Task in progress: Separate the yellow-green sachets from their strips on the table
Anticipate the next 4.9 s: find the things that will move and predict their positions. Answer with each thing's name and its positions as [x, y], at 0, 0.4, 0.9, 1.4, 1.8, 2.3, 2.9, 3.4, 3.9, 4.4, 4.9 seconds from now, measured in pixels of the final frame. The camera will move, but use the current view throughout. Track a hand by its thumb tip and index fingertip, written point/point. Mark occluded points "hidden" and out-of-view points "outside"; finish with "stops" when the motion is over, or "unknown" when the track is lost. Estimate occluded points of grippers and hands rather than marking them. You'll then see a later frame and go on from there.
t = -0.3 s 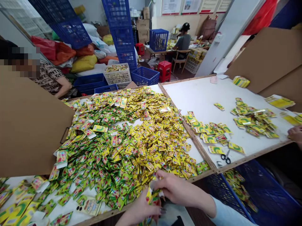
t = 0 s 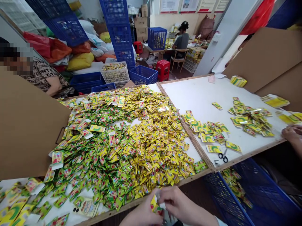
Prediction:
yellow printed pouch with white flap: [155, 203] [188, 160] [213, 117] stops
yellow printed pouch with white flap: hidden hidden hidden [160, 155] [143, 141] [143, 141] [143, 141] [143, 141] [143, 141] [128, 143] [129, 144]
yellow printed pouch with white flap: hidden hidden hidden hidden hidden hidden hidden hidden hidden [158, 139] [147, 145]
left hand: [162, 222]/[163, 201] [165, 175]/[165, 172] [150, 174]/[155, 169] [140, 183]/[145, 179] [160, 168]/[159, 163] [131, 160]/[129, 158] [162, 166]/[162, 160] [146, 174]/[152, 167] [138, 145]/[141, 138] [126, 149]/[126, 142] [107, 196]/[105, 191]
right hand: [163, 200]/[161, 208] [197, 163]/[193, 158] [161, 165]/[162, 165] [163, 154]/[162, 154] [163, 163]/[163, 163] [160, 160]/[161, 157] [167, 155]/[165, 149] [151, 151]/[151, 145] [157, 141]/[157, 138] [159, 139]/[159, 137] [155, 154]/[155, 151]

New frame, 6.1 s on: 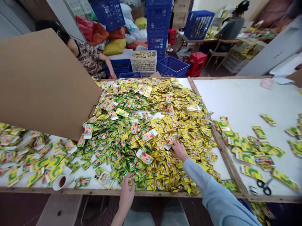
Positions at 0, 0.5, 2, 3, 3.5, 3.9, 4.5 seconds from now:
yellow printed pouch with white flap: [144, 157] [144, 157] hidden [158, 219] [167, 212] [221, 143] hidden
bunch of yellow and green sachets: hidden [176, 172] [178, 205] outside hidden hidden hidden
left hand: [132, 181]/[132, 175] [148, 176]/[148, 170] unknown
right hand: [170, 147]/[170, 144] [174, 170]/[175, 172] [177, 201]/[178, 203] outside/[160, 224] outside [228, 160]/[226, 157] [156, 173]/[157, 174]

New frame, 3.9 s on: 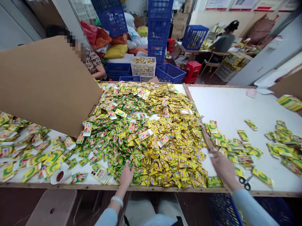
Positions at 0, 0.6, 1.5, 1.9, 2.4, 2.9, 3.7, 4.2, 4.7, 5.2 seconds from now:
yellow printed pouch with white flap: [164, 140] [164, 140] [164, 140] [168, 142] [155, 164] [151, 180] [178, 187] [210, 137] hidden hidden
bunch of yellow and green sachets: hidden [148, 168] [186, 170] [201, 179] [171, 172] [156, 170] hidden hidden hidden hidden
left hand: [134, 166]/[132, 163] [135, 167]/[135, 162] [171, 151]/[169, 149] [171, 147]/[171, 140] [163, 167]/[160, 157] [163, 195]/[160, 179] [187, 212]/[189, 186] [154, 171]/[153, 171] [133, 156]/[132, 155] [145, 163]/[146, 167]
right hand: [212, 156]/[211, 153] [150, 166]/[151, 168] [185, 169]/[182, 168] [202, 179]/[198, 176] [173, 173]/[169, 170] [162, 171]/[154, 167] [184, 194]/[183, 198] [202, 147]/[201, 146] [167, 149]/[168, 147] [151, 163]/[154, 158]

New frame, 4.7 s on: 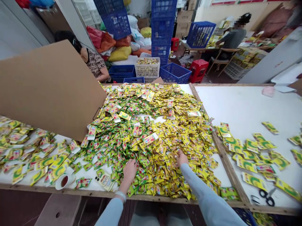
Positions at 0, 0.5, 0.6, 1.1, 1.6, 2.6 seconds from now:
yellow printed pouch with white flap: [151, 139] [151, 139] [151, 139] [152, 138] [159, 171] [152, 196]
bunch of yellow and green sachets: hidden [156, 171] [161, 171] [186, 187] [182, 163] hidden
left hand: [138, 162]/[137, 161] [151, 173]/[152, 178] [158, 175]/[157, 179] [156, 136]/[154, 131] [165, 178]/[167, 177] outside/[163, 203]
right hand: [174, 155]/[176, 153] [158, 174]/[161, 167] [163, 172]/[164, 164] [183, 189]/[184, 186] [182, 168]/[180, 161] [158, 215]/[151, 219]

